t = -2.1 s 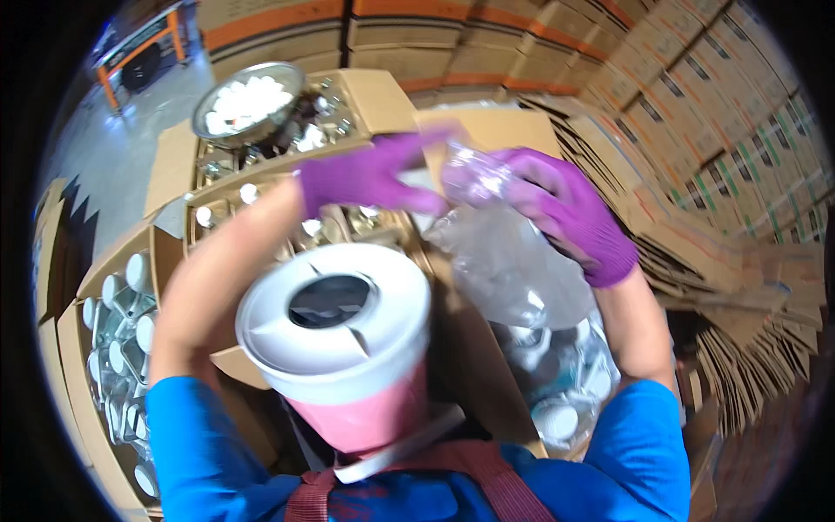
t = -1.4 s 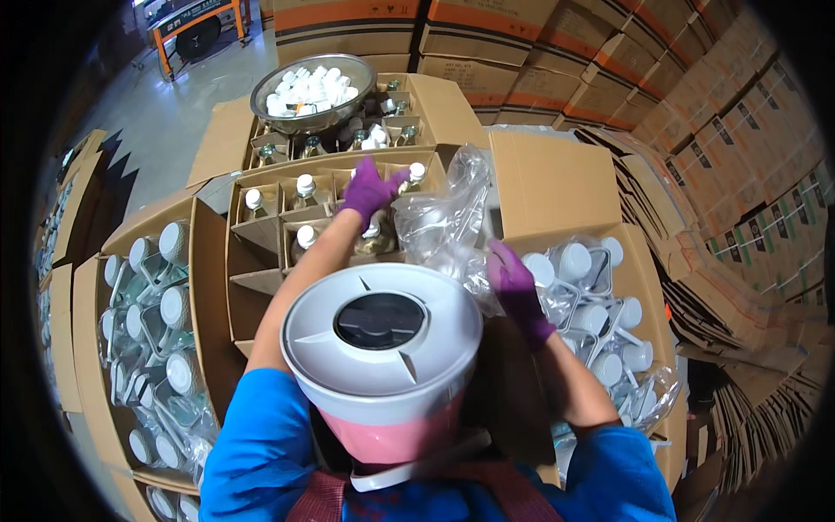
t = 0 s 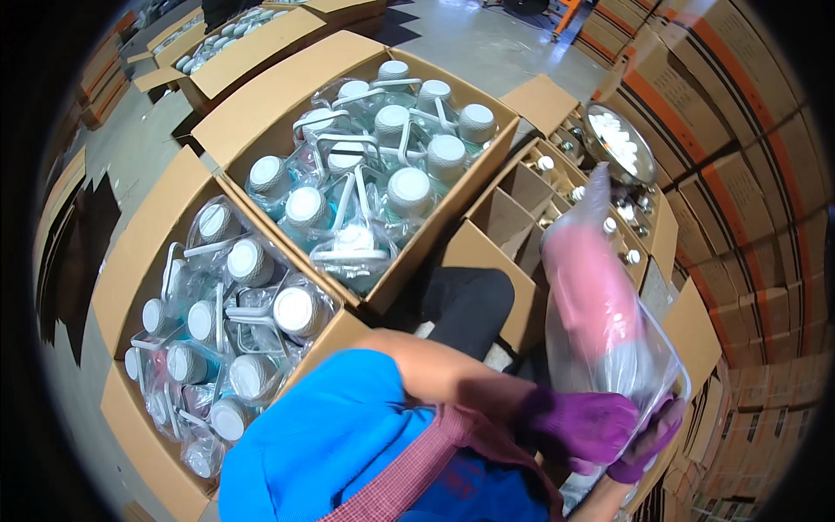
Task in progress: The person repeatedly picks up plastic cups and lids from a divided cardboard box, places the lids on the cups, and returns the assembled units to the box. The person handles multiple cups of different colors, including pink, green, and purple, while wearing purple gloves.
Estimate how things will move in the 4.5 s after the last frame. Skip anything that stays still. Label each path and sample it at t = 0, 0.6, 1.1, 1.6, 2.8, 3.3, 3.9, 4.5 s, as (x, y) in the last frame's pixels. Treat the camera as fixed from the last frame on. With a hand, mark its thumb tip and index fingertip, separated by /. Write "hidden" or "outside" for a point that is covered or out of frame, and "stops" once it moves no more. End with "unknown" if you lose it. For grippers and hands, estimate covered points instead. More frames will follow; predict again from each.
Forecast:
pink thermos: (595, 303) (587, 290) (647, 118) (526, 105) (351, 156) stops
clear plastic bag: (603, 320) (590, 292) (656, 149) (559, 129) (350, 165) stops
green thermos: (344, 167) (314, 123) (432, 173) (506, 233) (540, 277) (568, 351) (588, 322) (573, 326)
clear plastic bag: (343, 180) (337, 150) (382, 115) (361, 117) (338, 203) stops
round grey thermos base cap: hidden hidden (546, 143) hidden (610, 302) (624, 293) (653, 265) (619, 268)
left hand: (586, 410)/(607, 402) (262, 122)/(266, 109) (316, 198)/(324, 196) (326, 126)/(329, 112) (468, 244)/(482, 228) (613, 340)/(636, 313) (669, 259)/(660, 238) (562, 241)/(568, 222)
right hand: (682, 416)/(656, 403) (686, 349)/(666, 370) (775, 292)/(751, 295) (666, 162)/(648, 177) (628, 300)/(617, 300) (646, 295)/(624, 279) (663, 278)/(655, 258) (626, 272)/(631, 264)

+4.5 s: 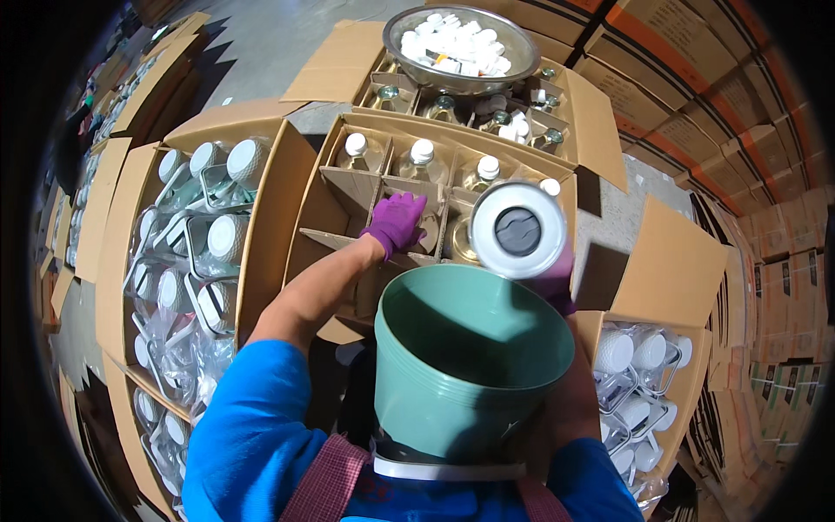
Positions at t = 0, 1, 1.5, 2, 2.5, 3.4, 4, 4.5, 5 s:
green thermos: (463, 372) (463, 372) (463, 372) (463, 372) (463, 372) (426, 420) (417, 407) (448, 403) (441, 404)
round grey thermos base cap: (518, 230) (494, 242) (380, 177) (385, 195) (384, 175) (453, 335) (445, 324) (473, 326) (470, 317)
silvered glass thermos liner: (415, 232) (461, 400) (466, 350) (466, 350) (466, 350) hidden hidden hidden hidden
left hand: (427, 225)/(425, 195) (456, 426)/(505, 394) (407, 148)/(391, 109) (380, 195)/(372, 165) (347, 187)/(347, 167) (429, 485)/(451, 405) (351, 301)/(420, 261) (369, 393)/(412, 320) (354, 334)/(351, 261)
right hand: (529, 231)/(536, 213) (517, 240)/(526, 206) (510, 183)/(513, 164) (405, 197)/(411, 179) (424, 235)/(424, 183) (569, 377)/(512, 290) (538, 390)/(529, 319) (608, 323)/(523, 308) (592, 378)/(511, 326)

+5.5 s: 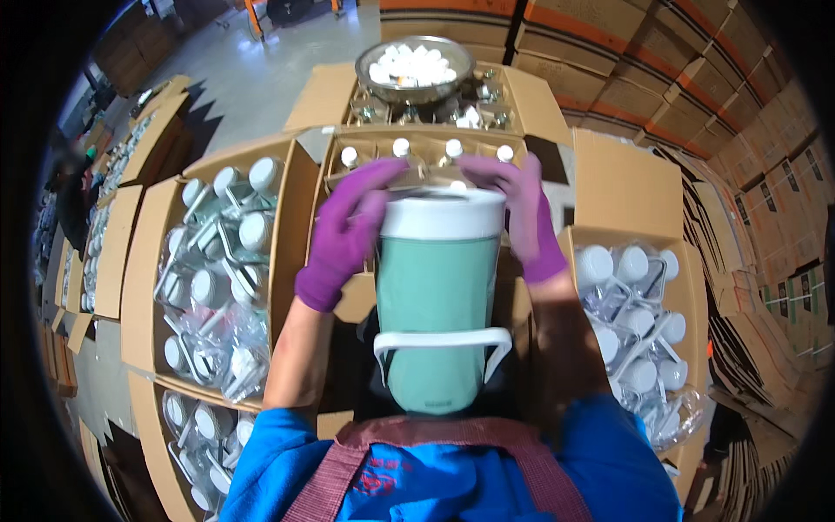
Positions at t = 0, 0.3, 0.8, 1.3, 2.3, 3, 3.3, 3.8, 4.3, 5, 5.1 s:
green thermos: (438, 307) (440, 307) (479, 400) (519, 347) (445, 312) (445, 312) (445, 312) (460, 345) outside outside outside
clear plastic bag: (222, 337) (222, 337) (222, 337) (222, 337) (360, 209) (453, 174) (421, 224) (433, 283) outside outside outside
round grey thermos base cap: (441, 209) (468, 214) (580, 295) (614, 267) (473, 254) (473, 254) (473, 254) (435, 231) (705, 422) (699, 499) (698, 505)
left hand: (387, 203)/(399, 177) (396, 207)/(418, 200) (590, 393)/(606, 355) (195, 262)/(169, 252) (355, 114)/(352, 97) (397, 155)/(408, 153) (343, 324)/(351, 313) (400, 376)/(400, 360) (560, 512)/(603, 507) (543, 429)/(566, 421) (555, 430)/(581, 421)
right hand: (521, 161)/(457, 179) (509, 159)/(455, 176) (596, 307)/(592, 271) (601, 253)/(598, 250) (425, 165)/(419, 165) (455, 184)/(449, 176) (476, 283)/(479, 242) (405, 454)/(423, 436) outside unknown

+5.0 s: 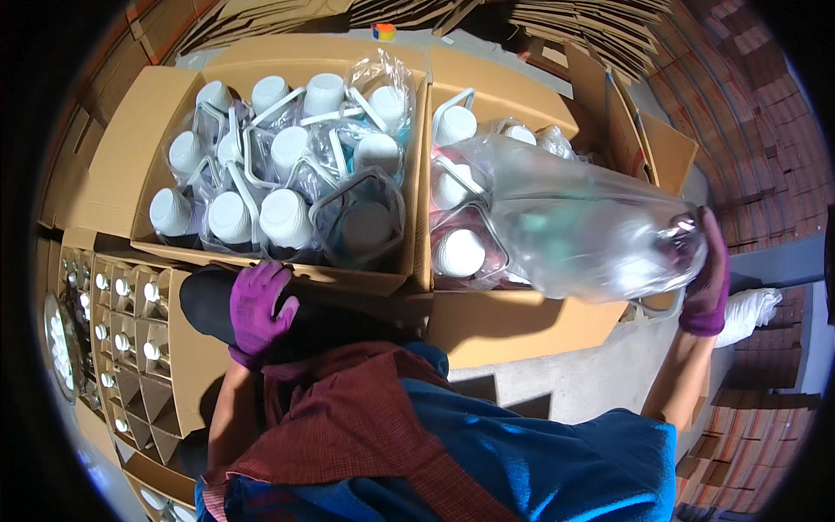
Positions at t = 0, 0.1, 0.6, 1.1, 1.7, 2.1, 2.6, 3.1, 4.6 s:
green thermos: (581, 232) (588, 232) (631, 168) (582, 210) (561, 180) (544, 165) (517, 207) (517, 207) hidden
clear plastic bag: (587, 224) (592, 221) (641, 191) (600, 218) (572, 173) (552, 157) (520, 201) (520, 201) hidden
round grey thermos base cap: (442, 77) (469, 76) (553, 82) hidden hidden hidden hidden hidden hidden
pink thermos: (518, 259) (518, 259) (518, 259) (518, 259) (518, 259) (518, 259) (537, 265) (379, 210) (132, 345)
round grey thermos base cap: hidden hidden hidden hidden hidden hidden hidden (230, 342) (85, 355)
left hand: (291, 300)/(286, 270) (289, 289)/(283, 255) (490, 171)/(495, 160) (491, 144)/(492, 145) (251, 182)/(257, 166) (169, 254)/(171, 239) (151, 331)/(151, 314) (212, 306)/(209, 269) (87, 398)/(87, 389)
right hand: (705, 227)/(684, 221) (712, 218)/(695, 205) (719, 248)/(725, 226) (655, 214)/(642, 199) (668, 167)/(636, 156) (613, 110)/(606, 124) (528, 270)/(541, 258) (762, 141)/(728, 101) (61, 325)/(82, 337)

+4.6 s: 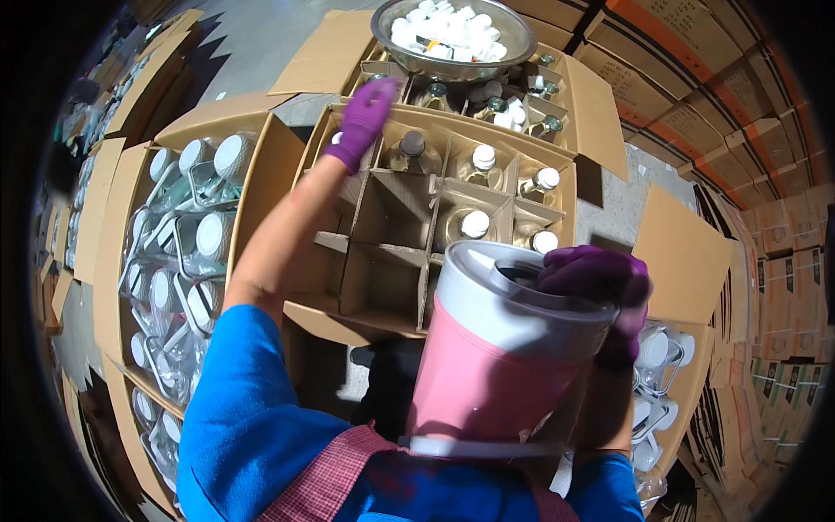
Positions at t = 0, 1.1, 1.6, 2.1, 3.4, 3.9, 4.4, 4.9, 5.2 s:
pink thermos: (502, 359) (433, 401) (433, 401) (433, 401) (433, 401) (433, 401) (433, 401) (433, 401) (424, 412)
round grey thermos base cap: (524, 284) hidden (503, 234) (550, 176) (554, 194) (547, 200) (555, 220) (427, 339) (492, 400)
silvered glass thermos liner: (338, 146) (453, 429) (476, 422) (464, 416) (464, 416) (464, 416) (464, 416) (464, 416) hidden
left hand: (385, 95)/(396, 92) (548, 411)/(590, 41) (423, 395)/(483, 379) (515, 238)/(542, 146) (524, 234)/(536, 88) (547, 312)/(597, 212) (525, 318)/(613, 258) (389, 405)/(446, 310) (402, 467)/(457, 390)
right hand: (620, 285)/(547, 259) (569, 375)/(532, 305) (500, 240)/(513, 198) (610, 185)/(571, 175) (547, 176)/(553, 124) (502, 233)/(512, 167) (529, 235)/(509, 179) (573, 274)/(530, 236) (573, 373)/(511, 310)

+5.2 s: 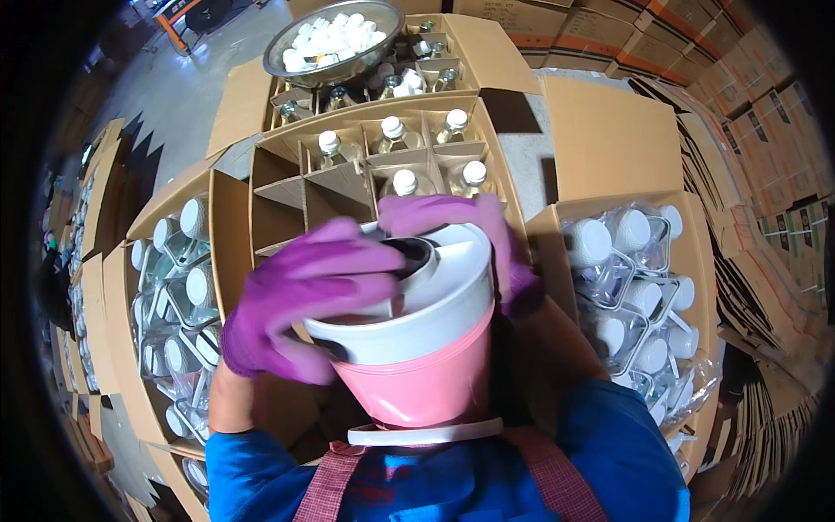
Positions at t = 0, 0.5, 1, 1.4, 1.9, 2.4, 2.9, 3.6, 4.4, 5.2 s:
pink thermos: (417, 359) (404, 384) (398, 407) (413, 423) (409, 406) (422, 396) (419, 437) (368, 390) (339, 369) (415, 385)
round grey thermos base cap: (402, 277) (386, 308) (376, 306) (389, 312) (387, 329) (396, 297) (385, 347) (301, 277) (259, 255) (383, 285)
clear plastic bag: hidden hidden hidden hidden hidden hidden hidden outside outside (376, 329)
left hand: (332, 351)/(365, 275) (272, 292)/(350, 279) (342, 351)/(321, 324) (379, 352)/(367, 331) (276, 296)/(346, 311) (346, 377)/(347, 321) (329, 408)/(351, 341) (238, 272)/(251, 233) (215, 241)/(232, 188) (358, 436)/(359, 408)
right hand: (468, 228)/(408, 208) (466, 305)/(438, 298) (407, 360)/(398, 282) (418, 360)/(415, 292) (512, 309)/(441, 318) (460, 188)/(392, 236) (513, 248)/(409, 273) (504, 392)/(537, 339) (691, 512)/(691, 501) (474, 380)/(467, 338)

